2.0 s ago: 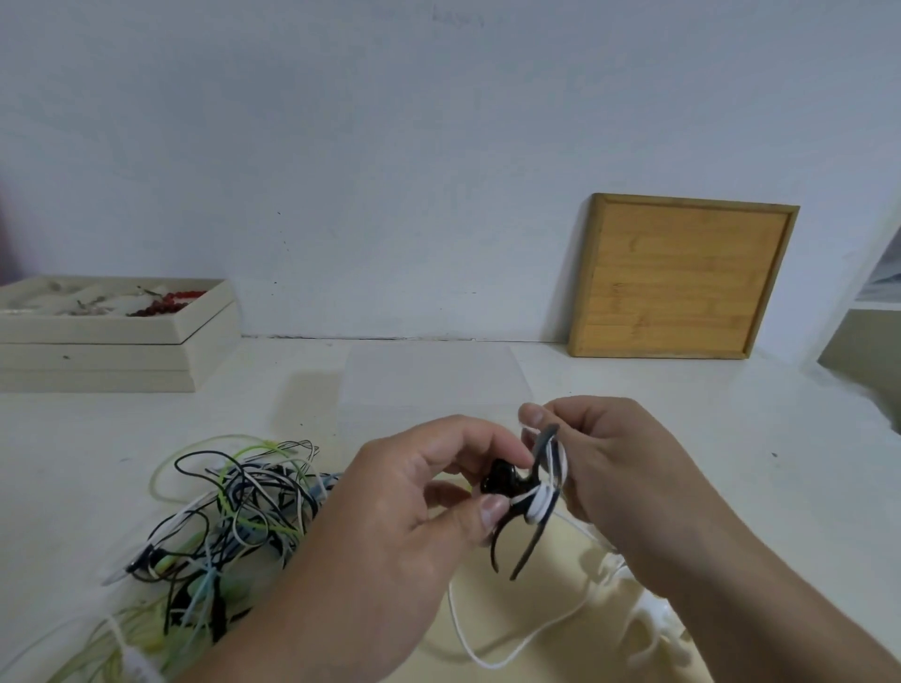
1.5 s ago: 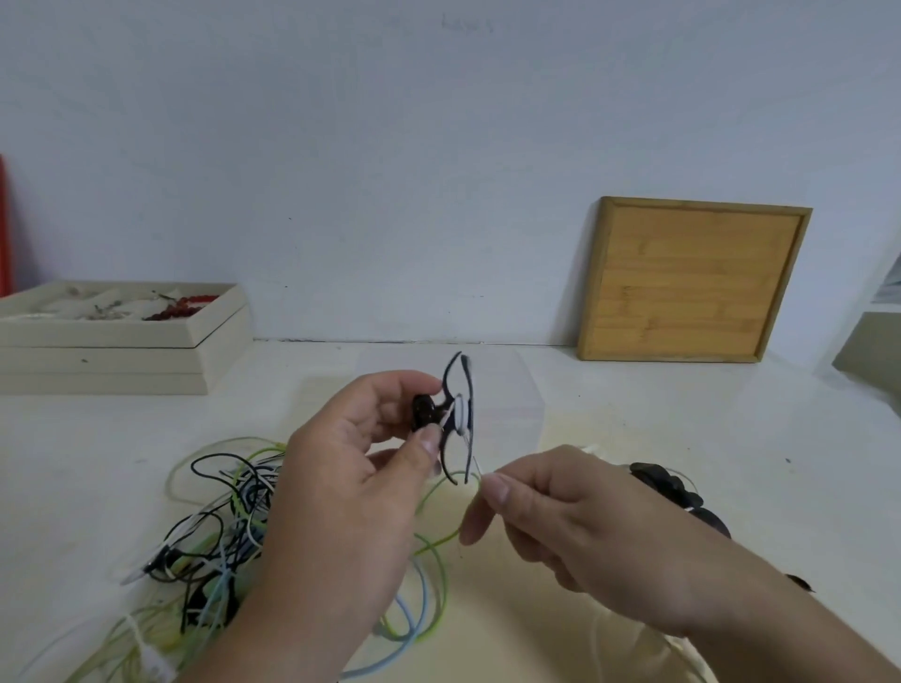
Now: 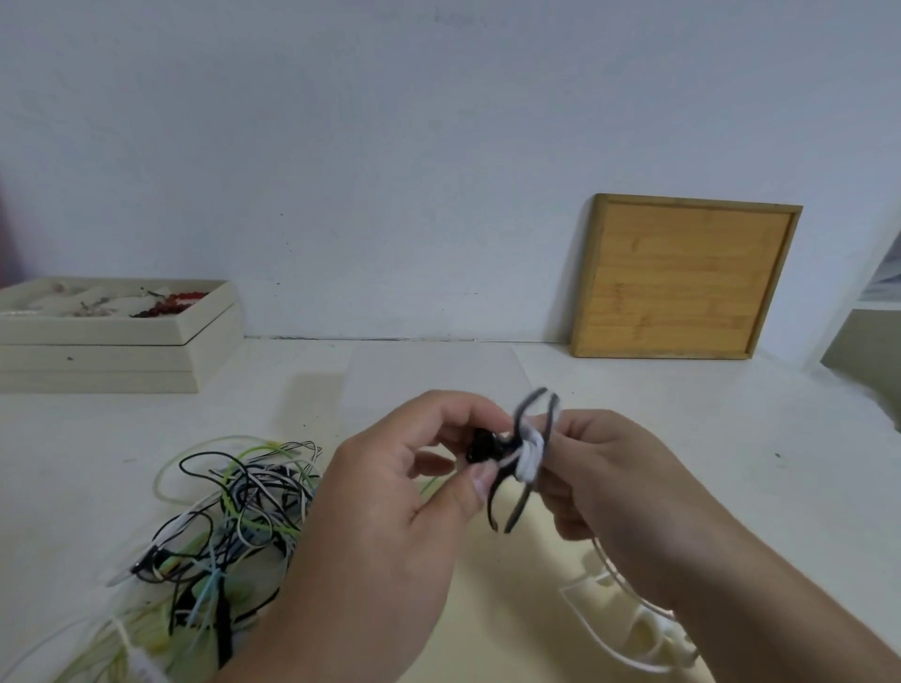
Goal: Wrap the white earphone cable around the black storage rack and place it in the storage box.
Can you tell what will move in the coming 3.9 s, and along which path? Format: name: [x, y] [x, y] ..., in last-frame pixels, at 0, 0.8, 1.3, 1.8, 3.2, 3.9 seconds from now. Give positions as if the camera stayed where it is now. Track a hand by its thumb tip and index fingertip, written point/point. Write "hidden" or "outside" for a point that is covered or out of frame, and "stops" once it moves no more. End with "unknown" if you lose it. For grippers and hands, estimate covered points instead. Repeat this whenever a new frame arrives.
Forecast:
black cable winder rack: [512, 455] [461, 439] [506, 459] [472, 422] [476, 421] [495, 472]
white earphones: [529, 456] [474, 440] [521, 453] [486, 420] [491, 420] [507, 472]
left hand: [494, 476]/[525, 433] [446, 452]/[475, 428] [485, 473]/[516, 428] [459, 445]/[473, 398] [469, 446]/[476, 399] [469, 490]/[500, 453]
right hand: [498, 428]/[531, 485] [501, 462]/[493, 511] [537, 397]/[536, 453] [461, 494]/[467, 545] [470, 473]/[471, 525] [562, 391]/[552, 429]

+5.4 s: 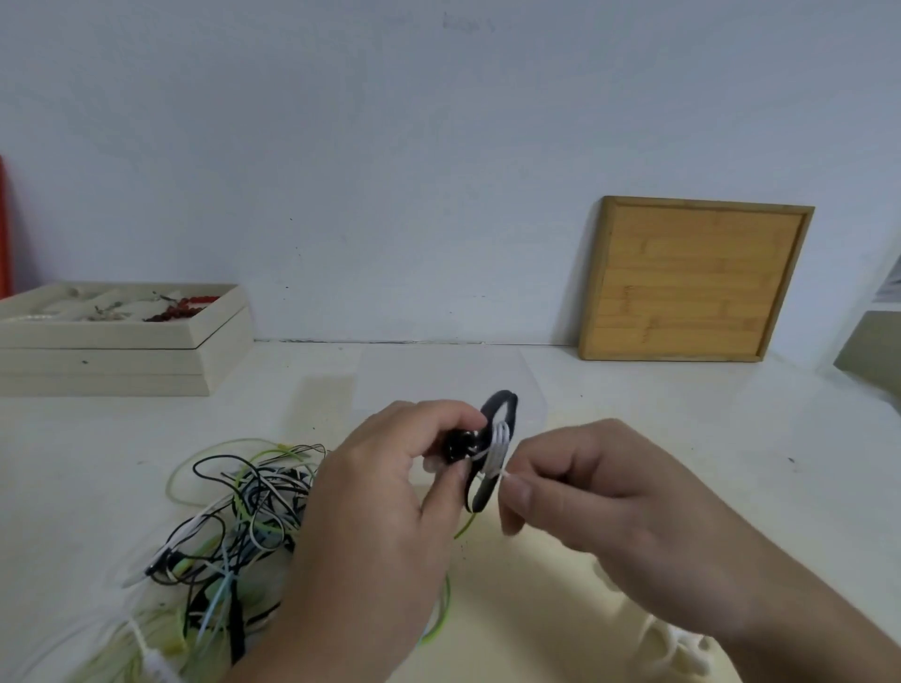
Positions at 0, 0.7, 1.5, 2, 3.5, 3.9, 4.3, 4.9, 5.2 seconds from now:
black cable winder rack: [483, 448] [501, 435] [430, 382] [389, 357] [443, 404] [435, 409] [492, 447] [521, 469] [486, 427]
white earphones: [497, 445] [513, 433] [427, 370] [383, 347] [452, 399] [444, 405] [503, 448] [537, 467] [497, 423]
left hand: [471, 457]/[497, 429] [484, 458]/[505, 403] [416, 407]/[425, 364] [386, 387]/[397, 345] [442, 415]/[439, 385] [428, 421]/[434, 397] [470, 461]/[499, 430] [504, 490]/[531, 450] [478, 439]/[490, 411]
right hand: [505, 485]/[517, 539] [512, 438]/[513, 494] [508, 480]/[490, 508] [646, 357]/[615, 369] [457, 506]/[459, 507] [478, 549]/[473, 557] [550, 416]/[543, 435] [546, 403]/[542, 452] [481, 478]/[477, 535]

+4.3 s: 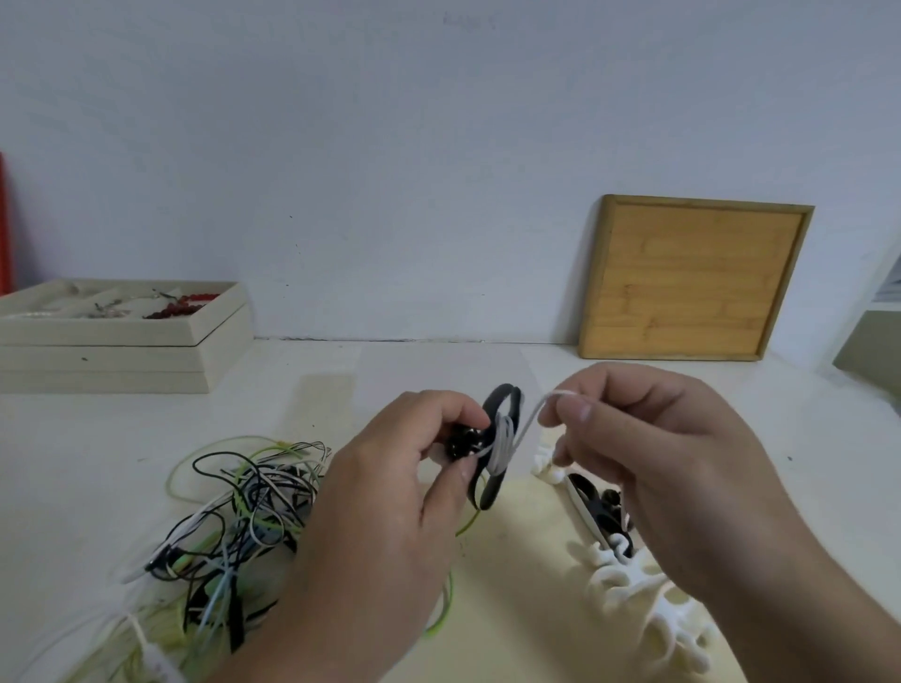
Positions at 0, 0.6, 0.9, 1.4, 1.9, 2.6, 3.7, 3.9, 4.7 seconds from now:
black cable winder rack: [491, 445] [520, 466] [485, 424] [396, 384] [416, 399] [470, 441] [468, 434] [471, 435] [502, 468]
white earphones: [503, 445] [536, 465] [496, 420] [399, 376] [412, 389] [483, 436] [472, 423] [483, 430] [514, 468]
left hand: [469, 458]/[498, 427] [503, 487]/[531, 447] [478, 437]/[489, 409] [386, 395]/[387, 376] [405, 414]/[413, 390] [465, 440]/[474, 413] [450, 437]/[474, 419] [454, 437]/[479, 423] [484, 461]/[512, 443]
right hand: [549, 413]/[542, 432] [545, 401]/[541, 449] [480, 475]/[476, 532] [483, 505]/[474, 540] [481, 584]/[504, 641] [478, 590]/[519, 670] [513, 622]/[592, 652] [541, 584]/[613, 613] [590, 416]/[637, 453]

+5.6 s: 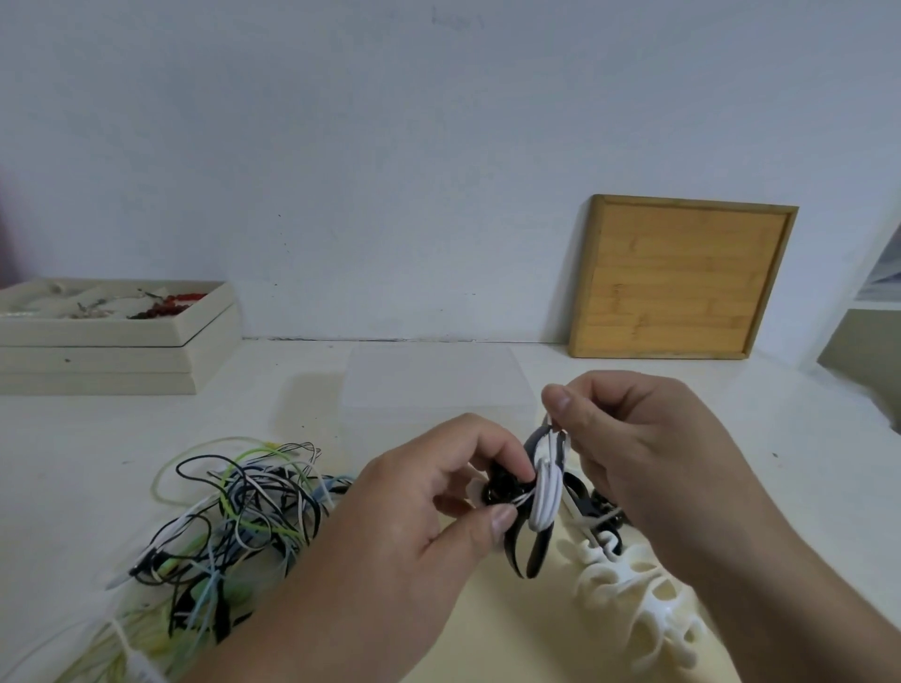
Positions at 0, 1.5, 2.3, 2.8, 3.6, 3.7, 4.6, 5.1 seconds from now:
black cable winder rack: [529, 496] [481, 457] [493, 448] [507, 526] [456, 446] [453, 443] [467, 420] [475, 414]
white earphones: [546, 490] [495, 457] [506, 466] [472, 518] [432, 469] [430, 469] [441, 439] [472, 435]
left hand: [516, 512]/[540, 478] [466, 473]/[501, 444] [509, 500]/[507, 433] [513, 552]/[523, 465] [475, 459]/[467, 410] [478, 460]/[462, 413] [490, 450]/[463, 420] [479, 442]/[464, 424]
right hand: [543, 389]/[557, 446] [521, 416]/[519, 460] [534, 409]/[533, 449] [511, 433]/[528, 497] [469, 463]/[474, 441] [468, 466]/[468, 458] [481, 459]/[482, 453] [478, 466]/[482, 461]

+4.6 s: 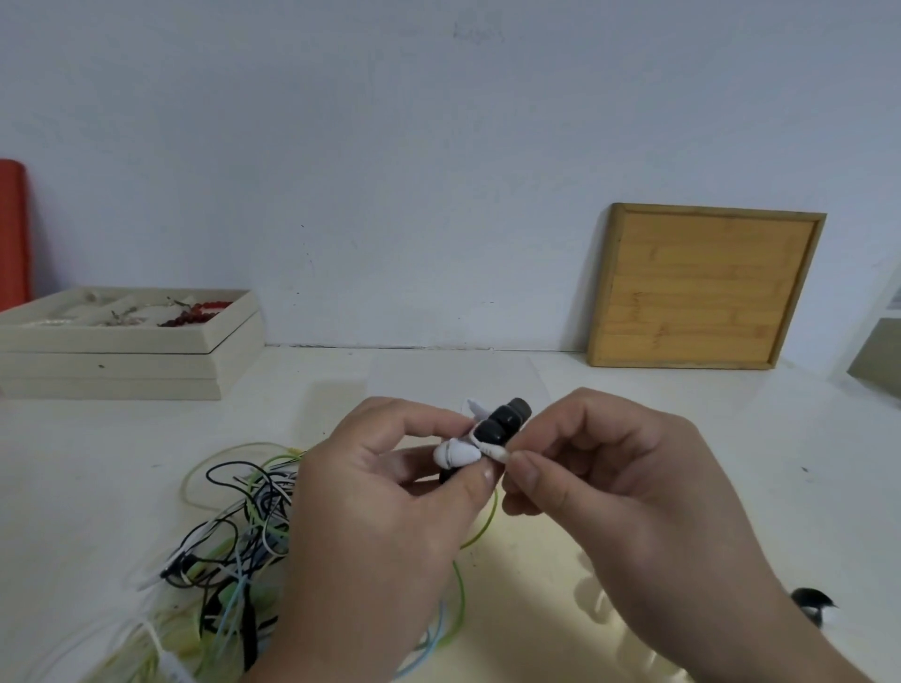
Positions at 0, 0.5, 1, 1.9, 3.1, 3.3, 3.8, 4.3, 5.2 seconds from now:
black cable winder rack: [491, 431] [500, 426] [499, 433] [503, 458] [499, 457] [495, 468] [501, 483] [494, 484] [518, 488]
white earphones: [466, 451] [497, 447] [507, 452] [479, 467] [488, 461] [479, 475] [494, 489] [489, 517] [531, 487]
clear plastic storage box with hinged lid: [458, 383] [458, 383] [458, 383] [458, 383] [458, 383] [458, 383] [458, 383] [458, 383] [514, 400]
left hand: [514, 462]/[488, 431] [503, 454]/[489, 436] [470, 434]/[498, 419] [550, 500]/[518, 473] [491, 466]/[477, 440] [485, 472]/[473, 453] [481, 472]/[475, 432] [493, 460]/[483, 452] [486, 418]/[450, 408]
right hand: [506, 472]/[507, 465] [503, 478]/[506, 473] [528, 437]/[544, 444] [497, 478]/[490, 479] [507, 458]/[497, 438] [502, 465]/[489, 446] [513, 485]/[504, 481] [484, 494]/[474, 454] [504, 503]/[502, 481]

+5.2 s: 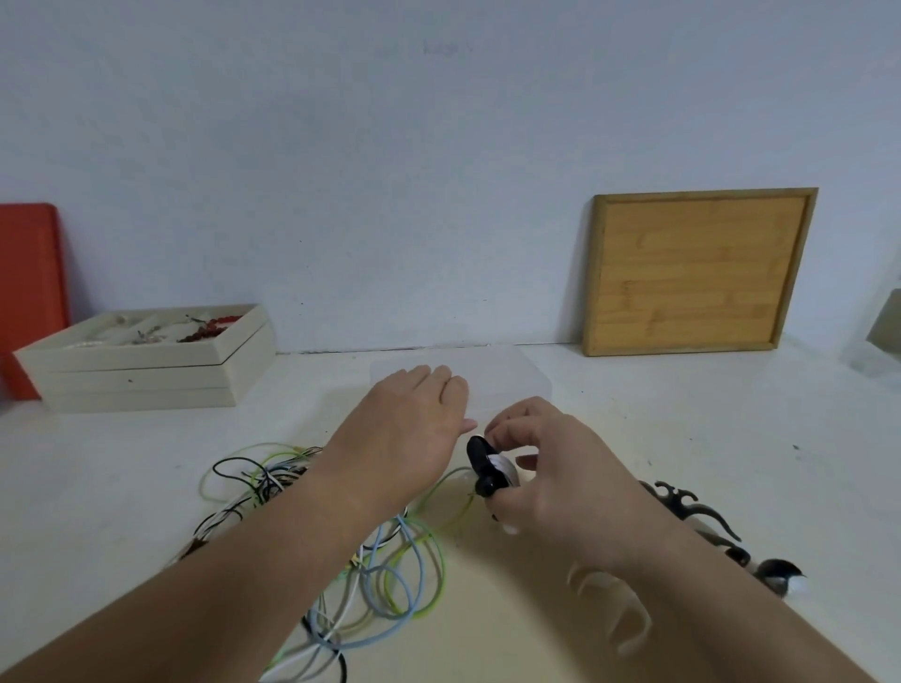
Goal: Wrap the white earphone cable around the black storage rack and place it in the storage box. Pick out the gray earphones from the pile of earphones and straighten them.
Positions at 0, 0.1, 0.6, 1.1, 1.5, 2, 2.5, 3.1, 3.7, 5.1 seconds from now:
black cable winder rack: [489, 472] [490, 472] [494, 477] [503, 462] [506, 430] [434, 394] [404, 422] [411, 413] stops
white earphones: [504, 472] [505, 472] [510, 479] [517, 462] [520, 433] [432, 396] [408, 439] [415, 429] stops
clear plastic storage box with hinged lid: [474, 391] [476, 391] [480, 385] [479, 401] [432, 399] [394, 419] stops
tangled pile of earphones: [345, 570] [345, 570] [345, 570] [345, 570] [345, 570] [345, 570] [345, 570] [345, 570] [272, 593] [213, 550]
gray earphones: hidden hidden hidden hidden hidden hidden hidden [368, 503] [368, 503] [397, 447]
left hand: [465, 410]/[436, 402] [467, 411]/[437, 401] [474, 416]/[451, 397] [472, 365]/[446, 350] [373, 299]/[361, 266] [371, 369]/[381, 344] [374, 392]/[392, 339] [385, 506]/[383, 452] [376, 507]/[376, 495] [268, 500]/[214, 427]
right hand: [478, 487]/[476, 467] [479, 481]/[478, 467] [483, 491]/[479, 466] [500, 471]/[494, 464] [504, 444]/[493, 430] [436, 400]/[435, 406] [413, 401]/[425, 414] [474, 420]/[467, 426] [431, 475]/[416, 485] [475, 410]/[508, 418]

